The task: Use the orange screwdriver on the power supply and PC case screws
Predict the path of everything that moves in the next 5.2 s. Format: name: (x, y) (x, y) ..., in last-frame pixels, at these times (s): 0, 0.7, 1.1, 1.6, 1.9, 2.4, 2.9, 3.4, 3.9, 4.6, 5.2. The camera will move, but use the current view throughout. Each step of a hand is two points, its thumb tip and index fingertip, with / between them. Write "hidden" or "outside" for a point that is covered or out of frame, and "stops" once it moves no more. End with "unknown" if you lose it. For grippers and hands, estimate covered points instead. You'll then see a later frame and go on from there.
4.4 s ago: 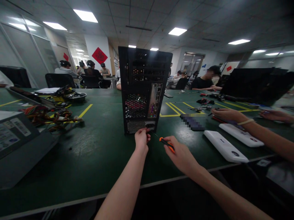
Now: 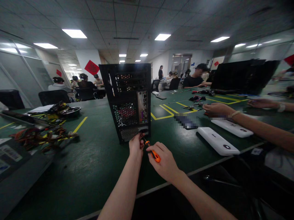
orange and black screwdriver: (148, 144) (153, 141) (154, 141) (155, 141) (155, 142) (155, 145) (153, 145) (150, 145) stops
right hand: (152, 153)/(148, 151) (158, 149)/(157, 145) (159, 149)/(159, 145) (160, 149)/(159, 145) (160, 151)/(160, 146) (161, 154)/(159, 150) (158, 155)/(155, 149) (155, 156)/(151, 151) (155, 155)/(151, 150) (154, 156)/(151, 150) (155, 153)/(153, 148)

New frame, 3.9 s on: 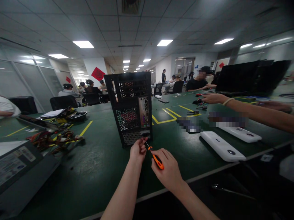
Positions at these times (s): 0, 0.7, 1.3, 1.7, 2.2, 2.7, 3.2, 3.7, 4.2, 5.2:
right hand: (155, 159)/(152, 154) (155, 160)/(152, 154) (155, 157)/(154, 152) (153, 157)/(152, 151) (152, 157)/(151, 151) (152, 155)/(151, 151) (152, 152)/(151, 151) (151, 151)/(148, 153) (150, 152)/(150, 152) (154, 154)/(152, 149)

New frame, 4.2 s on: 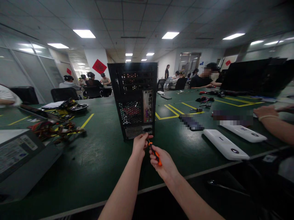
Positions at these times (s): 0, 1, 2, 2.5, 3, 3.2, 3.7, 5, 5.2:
orange and black screwdriver: (152, 146) (154, 144) (151, 146) (150, 145) (150, 145) (150, 146) (151, 145) (151, 139) (150, 141)
left hand: (148, 132)/(148, 136) (145, 132)/(144, 132) (145, 132)/(147, 133) (146, 131)/(148, 132) (146, 131)/(151, 133) (147, 130)/(151, 134) (146, 131)/(148, 133) (142, 132)/(148, 133) (141, 132)/(146, 133)
right hand: (152, 146)/(153, 147) (157, 148)/(155, 144) (152, 145)/(150, 146) (151, 144)/(148, 146) (151, 145)/(148, 145) (151, 145)/(150, 147) (151, 158)/(150, 146) (153, 153)/(151, 149) (153, 154)/(148, 147)

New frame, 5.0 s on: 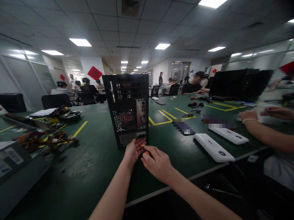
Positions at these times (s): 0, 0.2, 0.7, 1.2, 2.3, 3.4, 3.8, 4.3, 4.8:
left hand: (136, 138)/(142, 139) (135, 139)/(140, 140) (137, 140)/(140, 139) (140, 141)/(142, 140) (140, 143)/(141, 140) (140, 142)/(141, 140) (139, 141)/(141, 139) (140, 140)/(141, 139) (142, 141)/(142, 141)
right hand: (146, 160)/(143, 155) (145, 160)/(141, 154) (148, 158)/(143, 153) (145, 162)/(142, 157) (146, 161)/(141, 155) (145, 159)/(145, 152) (143, 165)/(137, 159) (144, 163)/(139, 158) (147, 159)/(145, 153)

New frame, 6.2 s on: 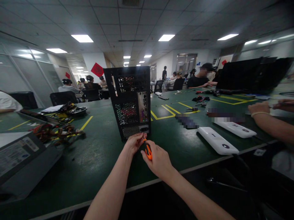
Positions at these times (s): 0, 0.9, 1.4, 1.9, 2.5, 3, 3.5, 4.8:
right hand: (144, 152)/(145, 144) (141, 155)/(142, 145) (143, 153)/(144, 146) (144, 152)/(144, 146) (146, 152)/(144, 149) (146, 153)/(145, 148) (144, 157)/(141, 153) (148, 151)/(144, 148)

